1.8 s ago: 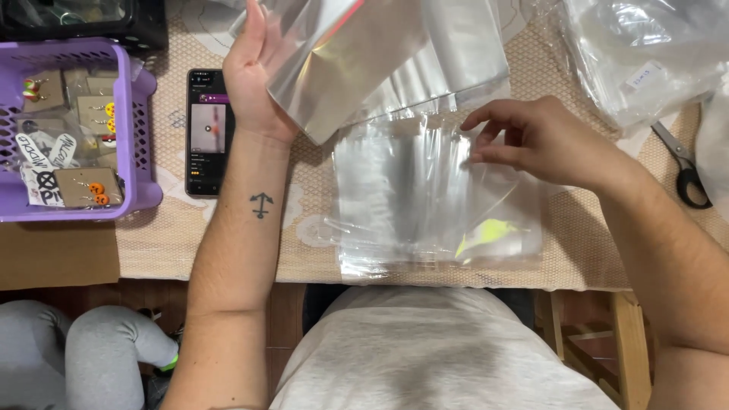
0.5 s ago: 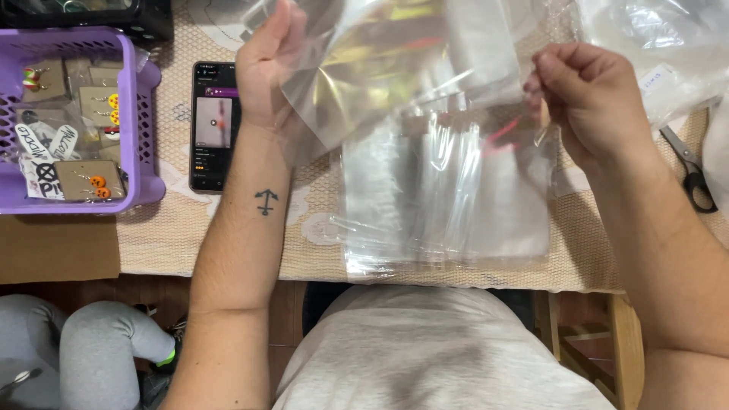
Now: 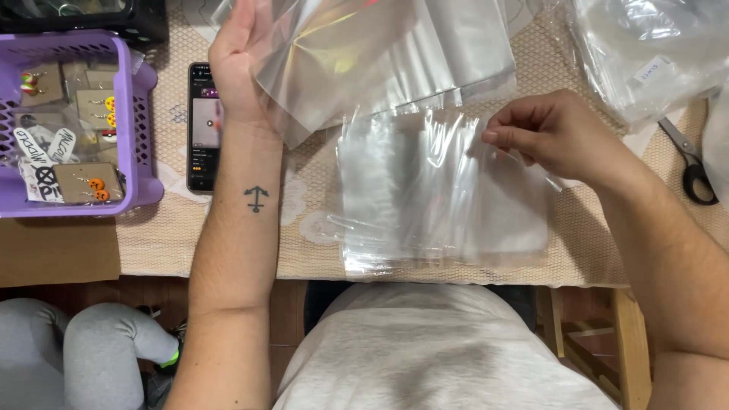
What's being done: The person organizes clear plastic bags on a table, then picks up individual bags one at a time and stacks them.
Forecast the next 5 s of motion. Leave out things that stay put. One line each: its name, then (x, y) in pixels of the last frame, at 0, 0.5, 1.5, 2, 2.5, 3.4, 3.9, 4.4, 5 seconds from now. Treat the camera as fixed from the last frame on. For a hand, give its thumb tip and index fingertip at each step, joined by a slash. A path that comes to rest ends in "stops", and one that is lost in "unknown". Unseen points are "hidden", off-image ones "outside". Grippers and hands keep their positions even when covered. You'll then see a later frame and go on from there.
bunch of clear plastic bags: (325, 57) (361, 67) (343, 45) (348, 44) (358, 50) (357, 48) (335, 43) (337, 45) (379, 55)
clear plastic bag: hidden hidden (462, 54) (448, 190) (441, 196) (441, 196) hidden hidden hidden
clear plastic bag: hidden hidden hidden hidden hidden (368, 43) (441, 170) (439, 191) (439, 195)
left hand: outside (290, 5)/outside outside outside (286, 3)/(316, 7) outside outside outside (320, 15)/(348, 17)
right hand: (487, 139)/(484, 146) (453, 58)/(480, 12) (603, 11)/(604, 31) (468, 150)/(472, 157) (453, 66)/(480, 16) outside (493, 75)/(479, 80) (466, 149)/(462, 131) outside

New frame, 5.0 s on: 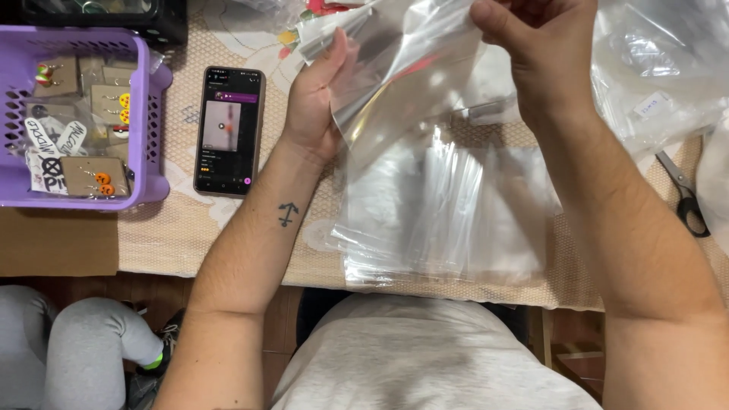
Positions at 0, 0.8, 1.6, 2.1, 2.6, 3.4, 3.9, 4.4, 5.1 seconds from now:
bunch of clear plastic bags: (396, 74) (388, 70) (378, 70) (396, 76) (385, 70) (385, 71) (393, 71) stops
clear plastic bag: (408, 71) (479, 65) (445, 210) (445, 210) (445, 210) hidden hidden hidden hidden
clear plastic bag: hidden hidden hidden (404, 74) (422, 133) (445, 208) (445, 208) (445, 208) hidden
clear plastic bag: hidden hidden hidden hidden hidden hidden (405, 68) (426, 135) (449, 210)
left hand: (343, 32)/(368, 36) (331, 26)/(358, 23) (316, 18)/(349, 15) (337, 28)/(365, 31) (325, 26)/(349, 26) (323, 24)/(351, 26) (337, 28)/(360, 30) (337, 31)/(364, 23) (338, 31)/(371, 30)
right hand: (470, 6)/(493, 6) outside/(615, 38) (472, 141)/(478, 132) (462, 4)/outside unknown

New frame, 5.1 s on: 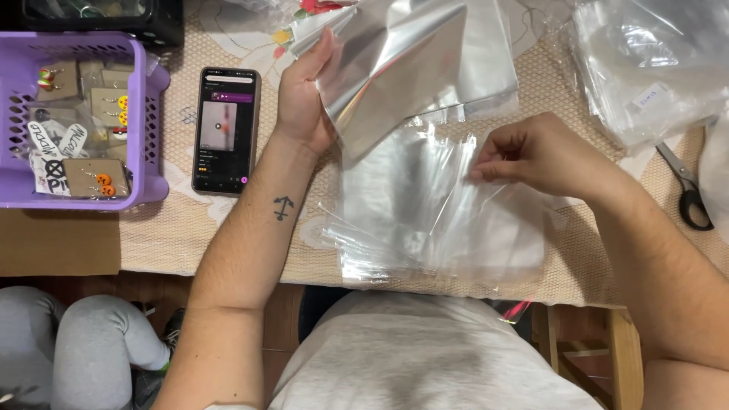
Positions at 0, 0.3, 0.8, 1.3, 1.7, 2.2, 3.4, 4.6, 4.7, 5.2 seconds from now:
clear plastic bag: hidden hidden (399, 69) (457, 68) (436, 225) (439, 209) (439, 209) hidden hidden hidden
clear plastic bag: hidden hidden hidden hidden hidden hidden (434, 62) (438, 208) stops
left hand: (328, 28)/(362, 27) (332, 31)/(368, 27) (336, 32)/(372, 35) (324, 28)/(351, 25) (323, 27)/(346, 27) (327, 28)/(361, 27) stops
right hand: (472, 180)/(474, 178) (471, 121)/(491, 87) (462, 26)/(480, 22) (572, 8)/(571, 11) (481, 178)/(474, 169) (473, 132)/(488, 96) outside (454, 36)/(490, 9) (462, 15)/(485, 18) outside

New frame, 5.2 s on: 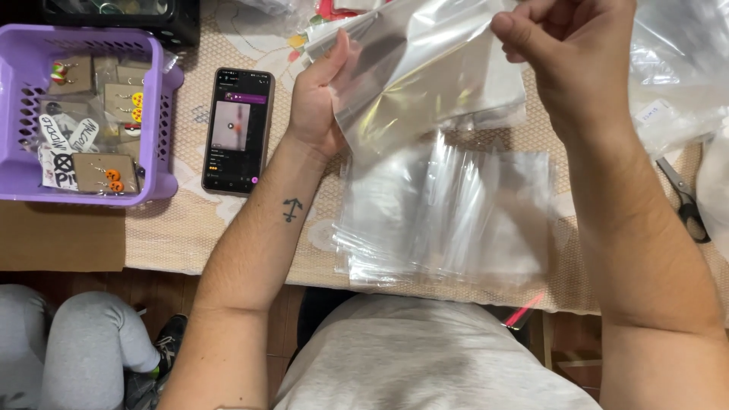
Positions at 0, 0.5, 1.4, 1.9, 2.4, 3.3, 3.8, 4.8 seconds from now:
bunch of clear plastic bags: (408, 74) (405, 72) (400, 77) (401, 76) (398, 75) (391, 73) (398, 75) (406, 78)
clear plastic bag: (421, 71) (432, 130) (446, 211) (444, 212) (444, 212) hidden hidden hidden
clear plastic bag: hidden hidden hidden hidden (406, 72) (443, 214) stops
left hand: (346, 32)/(377, 34) (342, 32)/(373, 35) (336, 28)/(358, 42) (336, 31)/(363, 34) (337, 26)/(370, 24) (324, 23)/(353, 19) (330, 27)/(363, 24) (342, 33)/(368, 32)

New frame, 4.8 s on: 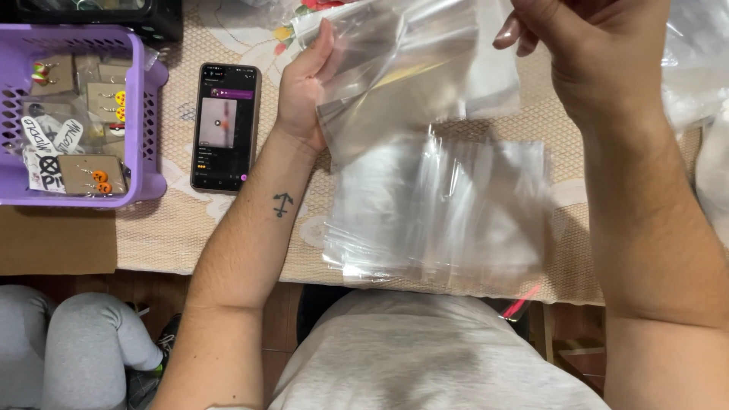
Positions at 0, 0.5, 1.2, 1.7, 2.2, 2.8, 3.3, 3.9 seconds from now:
clear plastic bag: (416, 63) (409, 60) (433, 223) (437, 208) (437, 208) (437, 208) (437, 208) hidden
clear plastic bag: hidden hidden hidden hidden hidden (410, 66) (473, 58) (441, 208)
left hand: (325, 26)/(353, 25) (320, 20)/(357, 18) (308, 15)/(340, 9) (310, 19)/(351, 17) (310, 19)/(347, 17) (319, 19)/(367, 15) (321, 22)/(363, 21) (325, 21)/(362, 23)
right hand: outside/(522, 15) (493, 3)/outside (504, 185)/(512, 161) (498, 179)/(502, 152) (447, 52)/(473, 20) outside/(504, 2) outside/(602, 39) (480, 169)/(487, 148)

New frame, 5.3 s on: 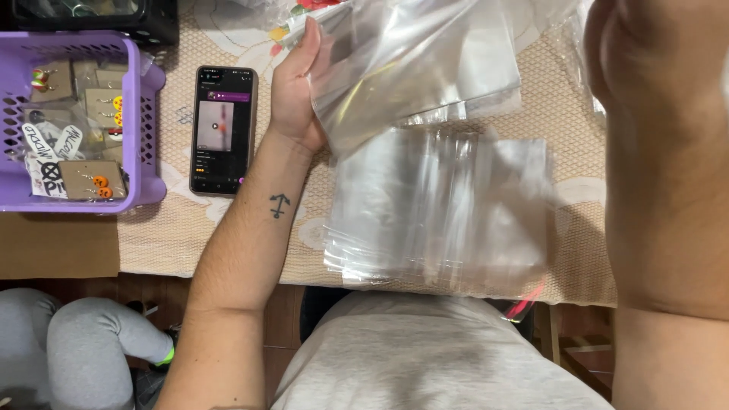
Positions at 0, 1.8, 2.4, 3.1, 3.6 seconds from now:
bunch of clear plastic bags: (382, 68) (379, 70) (379, 62) (414, 52) (416, 36)
clear plastic bag: (450, 57) (432, 209) hidden hidden hidden
clear plastic bag: hidden (419, 63) (431, 210) (443, 218) (443, 218)
left hand: (310, 21)/(341, 21) (307, 18)/(346, 12) (297, 15)/(337, 6) outside (344, 36)/(354, 52)
right hand: outside/(580, 65) outside/(543, 13) (474, 166)/(468, 164) (511, 52)/(455, 39) outside

